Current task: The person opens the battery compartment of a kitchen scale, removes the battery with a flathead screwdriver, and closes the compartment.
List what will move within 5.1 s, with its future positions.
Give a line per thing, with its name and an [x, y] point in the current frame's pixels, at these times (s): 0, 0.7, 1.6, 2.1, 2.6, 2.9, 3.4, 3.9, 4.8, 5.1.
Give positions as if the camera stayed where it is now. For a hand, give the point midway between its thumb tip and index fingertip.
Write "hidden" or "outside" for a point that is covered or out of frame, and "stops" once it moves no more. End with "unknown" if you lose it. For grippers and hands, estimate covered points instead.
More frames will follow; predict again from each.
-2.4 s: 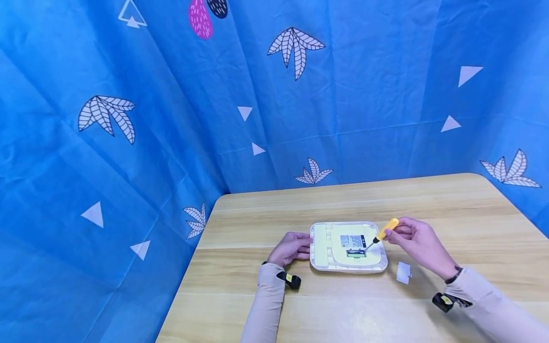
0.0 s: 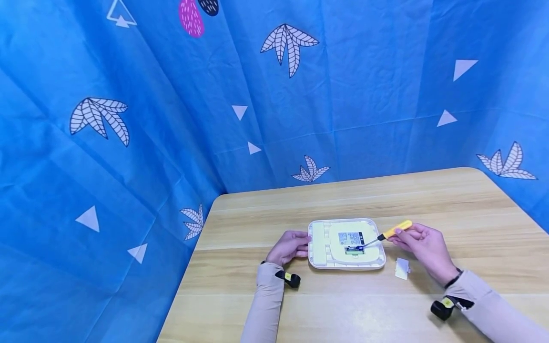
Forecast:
yellow-handled screwdriver: [389, 233] [390, 233] [385, 233] [382, 234] [379, 234] [380, 234] [376, 236] [372, 236] [388, 238] [388, 238]
right hand: [393, 231] [395, 231] [388, 230] [382, 233] [380, 235] [380, 235] [376, 238] [371, 240] [392, 236] [393, 236]

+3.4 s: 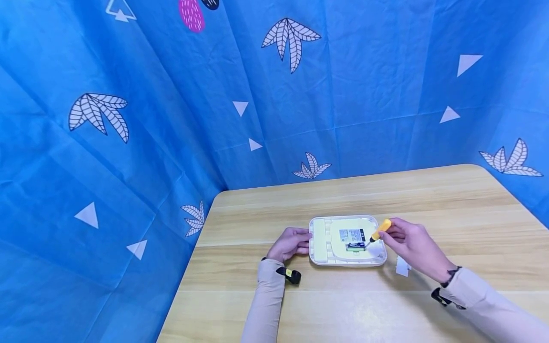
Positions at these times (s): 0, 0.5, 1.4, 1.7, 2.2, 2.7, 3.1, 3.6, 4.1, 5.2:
yellow-handled screwdriver: [378, 233] [374, 234] [390, 236] [390, 236] [390, 236] [405, 234] [424, 230] [445, 226] [458, 226] [448, 249]
right hand: [378, 236] [373, 238] [394, 234] [395, 234] [395, 234] [410, 233] [429, 228] [451, 225] [461, 225] [442, 249]

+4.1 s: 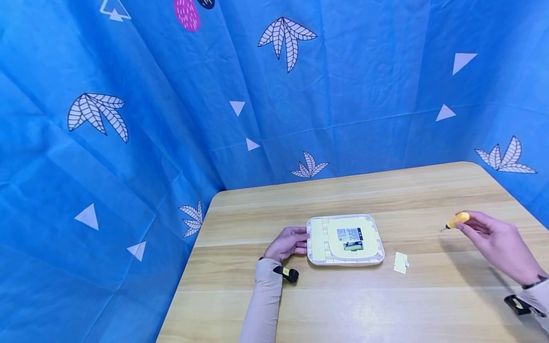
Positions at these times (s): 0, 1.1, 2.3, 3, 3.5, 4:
yellow-handled screwdriver: [454, 222] [444, 245] [441, 256] [439, 257] [438, 261] [438, 261]
right hand: [457, 222] [438, 245] [439, 265] [435, 259] [407, 233] [382, 224]

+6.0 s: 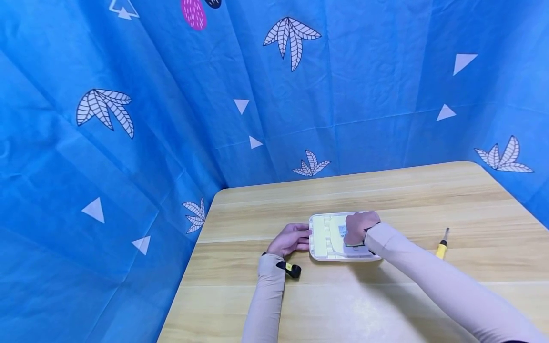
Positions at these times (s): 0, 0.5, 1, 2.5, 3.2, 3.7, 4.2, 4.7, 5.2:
right hand: [350, 238] [349, 238] [350, 238] [379, 215] [399, 207] [408, 205] [414, 212] [418, 218] [418, 219]

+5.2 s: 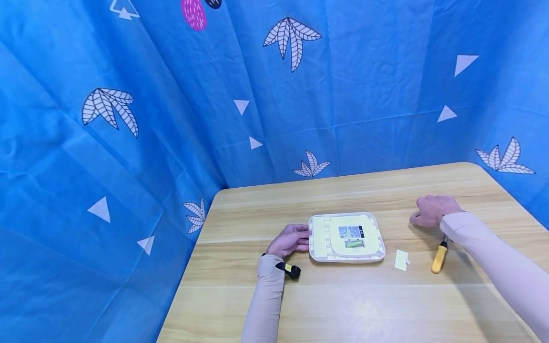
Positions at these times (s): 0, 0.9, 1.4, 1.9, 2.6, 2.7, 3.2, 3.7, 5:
right hand: [417, 219] [402, 215] [382, 220] [364, 234] [351, 243] stops

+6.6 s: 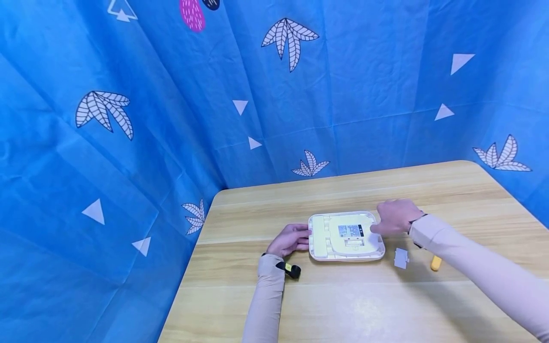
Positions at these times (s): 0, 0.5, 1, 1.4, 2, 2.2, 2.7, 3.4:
right hand: [378, 228] [397, 219] [414, 215] [421, 218] [423, 220] stops

